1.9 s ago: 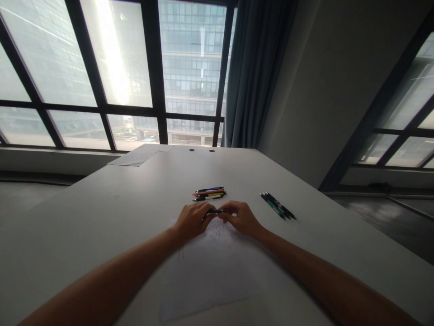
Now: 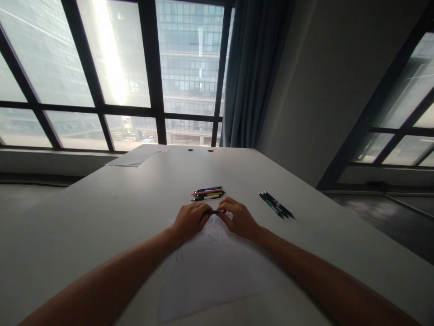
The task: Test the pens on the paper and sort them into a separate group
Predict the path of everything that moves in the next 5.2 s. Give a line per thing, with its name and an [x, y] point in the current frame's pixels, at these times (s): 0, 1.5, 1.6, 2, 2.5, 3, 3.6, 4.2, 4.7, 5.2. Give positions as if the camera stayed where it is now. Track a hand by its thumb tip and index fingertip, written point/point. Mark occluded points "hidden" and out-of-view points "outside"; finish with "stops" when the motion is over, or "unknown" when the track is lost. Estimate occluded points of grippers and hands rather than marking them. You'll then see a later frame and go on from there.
dark blue pen: [210, 212] [197, 199] [201, 198] [202, 202] [200, 215] [201, 216] [202, 199] [201, 200] [202, 201] [201, 211]
thin pen refill: hidden [236, 197] [229, 205] [230, 211] [230, 211] [230, 209] [230, 198] [226, 199] hidden hidden
left hand: [210, 213]/[211, 212] [195, 201]/[199, 195] [196, 202]/[201, 196] [199, 205]/[206, 199] [192, 211]/[206, 203] [198, 220]/[209, 218] [200, 202]/[206, 198] [199, 201]/[206, 197] [203, 202]/[208, 198] [206, 216]/[214, 215]
right hand: [219, 212]/[217, 214] [241, 198]/[241, 199] [235, 205]/[236, 206] [233, 205]/[234, 207] [235, 200]/[237, 202] [233, 212]/[235, 212] [236, 198]/[234, 201] [238, 197]/[235, 201] [226, 202]/[226, 195] [232, 206]/[231, 206]

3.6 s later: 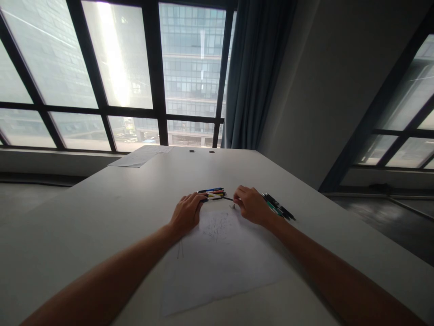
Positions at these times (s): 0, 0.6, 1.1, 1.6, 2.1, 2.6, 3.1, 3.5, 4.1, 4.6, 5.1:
dark blue pen: [203, 200] [202, 201] [203, 202] [202, 212] [203, 213] [205, 209] stops
small pen tip cone: [233, 207] [233, 207] hidden hidden hidden hidden hidden hidden hidden [234, 205] [224, 204]
left hand: [201, 203]/[207, 199] [200, 202]/[207, 198] [204, 203]/[209, 199] [207, 217]/[215, 216] [207, 220]/[215, 218] [209, 209]/[213, 207] [209, 210]/[213, 207] [209, 210]/[213, 208] [212, 213]/[217, 210] [210, 210]/[214, 205] [210, 210]/[214, 206]
right hand: [237, 200]/[235, 202] [239, 198]/[236, 202] [227, 203]/[227, 197] [233, 207]/[232, 207] [233, 207]/[232, 208] [226, 205]/[224, 208] [226, 206]/[224, 208] [227, 206]/[224, 209] [221, 208]/[219, 211] [236, 206]/[236, 205] [225, 205]/[222, 205]

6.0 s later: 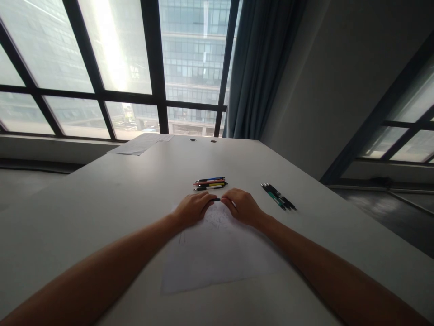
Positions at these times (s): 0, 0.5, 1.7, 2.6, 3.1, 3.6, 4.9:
dark blue pen: [212, 200] [213, 201] [220, 216] [222, 207] [221, 208] [227, 203] [269, 204]
left hand: [214, 202]/[217, 199] [214, 203]/[217, 199] [217, 221]/[218, 213] [206, 210]/[207, 208] [206, 210]/[206, 208] [219, 221]/[217, 217] [210, 223]/[210, 224]
right hand: [221, 199]/[221, 201] [221, 201]/[221, 201] [226, 214]/[228, 222] [241, 203]/[241, 210] [236, 204]/[240, 218] [226, 206]/[223, 208] [285, 179]/[280, 204]

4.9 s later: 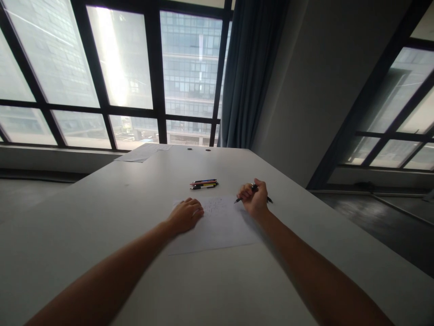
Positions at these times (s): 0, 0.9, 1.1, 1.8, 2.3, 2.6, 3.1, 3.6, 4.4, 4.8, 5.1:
dark blue pen: [247, 194] [248, 192] [245, 193] [235, 202] [234, 201] [232, 207] [220, 207] [255, 185] [265, 191] stops
left hand: [203, 211]/[204, 214] [203, 214]/[204, 213] [203, 214]/[204, 213] [203, 213]/[204, 213] [202, 214]/[204, 213] [212, 215]/[216, 204] [219, 227]/[226, 221] [201, 210]/[207, 208] [199, 211]/[202, 211] [196, 198]/[197, 199] [191, 195]/[192, 199]
right hand: [257, 175]/[254, 193] [261, 173]/[253, 191] [250, 175]/[244, 193] [222, 209]/[225, 211] [222, 207]/[225, 208] [223, 197]/[220, 197] [216, 203]/[217, 202] [258, 182]/[254, 175] [264, 188]/[262, 185] [254, 183]/[252, 181] [212, 184]/[210, 184]

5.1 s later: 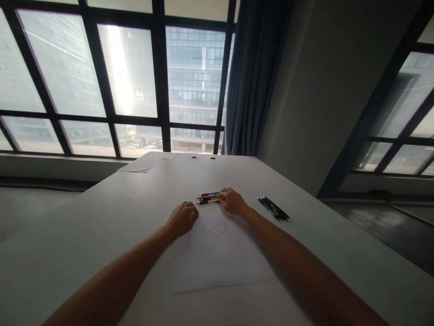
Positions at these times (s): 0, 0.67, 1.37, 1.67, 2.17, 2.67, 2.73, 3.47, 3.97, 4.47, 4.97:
pink pen: [210, 197] [208, 197] [226, 206] [225, 207] [224, 210] [222, 210] [221, 209] [225, 210] [240, 220] stops
left hand: [197, 212]/[199, 215] [197, 213]/[199, 216] [215, 220]/[213, 221] [213, 221]/[210, 225] [217, 231]/[208, 228] [216, 225]/[209, 226] [214, 222]/[209, 225] [214, 227]/[212, 232] [216, 239]/[214, 231] stops
right hand: [220, 198]/[217, 198] [212, 196]/[210, 196] [222, 205]/[226, 206] [221, 200]/[222, 201] [219, 204]/[220, 207] [218, 202]/[219, 204] [219, 200]/[223, 200] [223, 205]/[221, 204] [225, 224]/[225, 226] [226, 228]/[230, 228] [226, 228]/[230, 229]

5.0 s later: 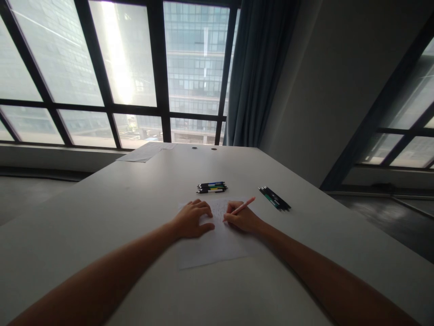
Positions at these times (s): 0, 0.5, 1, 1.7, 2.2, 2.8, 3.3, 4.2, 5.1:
pink pen: [240, 208] [244, 204] [226, 200] [227, 199] [230, 194] [216, 210] [218, 206] [216, 206] [215, 207]
left hand: [215, 227]/[213, 219] [214, 228]/[213, 219] [213, 212]/[209, 218] [212, 211]/[209, 216] [216, 217]/[214, 210] [213, 211]/[211, 210] [213, 209]/[213, 208] [200, 213]/[206, 210] [201, 215]/[207, 209]
right hand: [225, 217]/[230, 218] [225, 207]/[229, 207] [234, 187]/[220, 198] [242, 181]/[229, 196] [223, 196]/[219, 199] [219, 209]/[216, 210] [222, 200]/[230, 216] [223, 204]/[223, 209] [223, 206]/[222, 206]

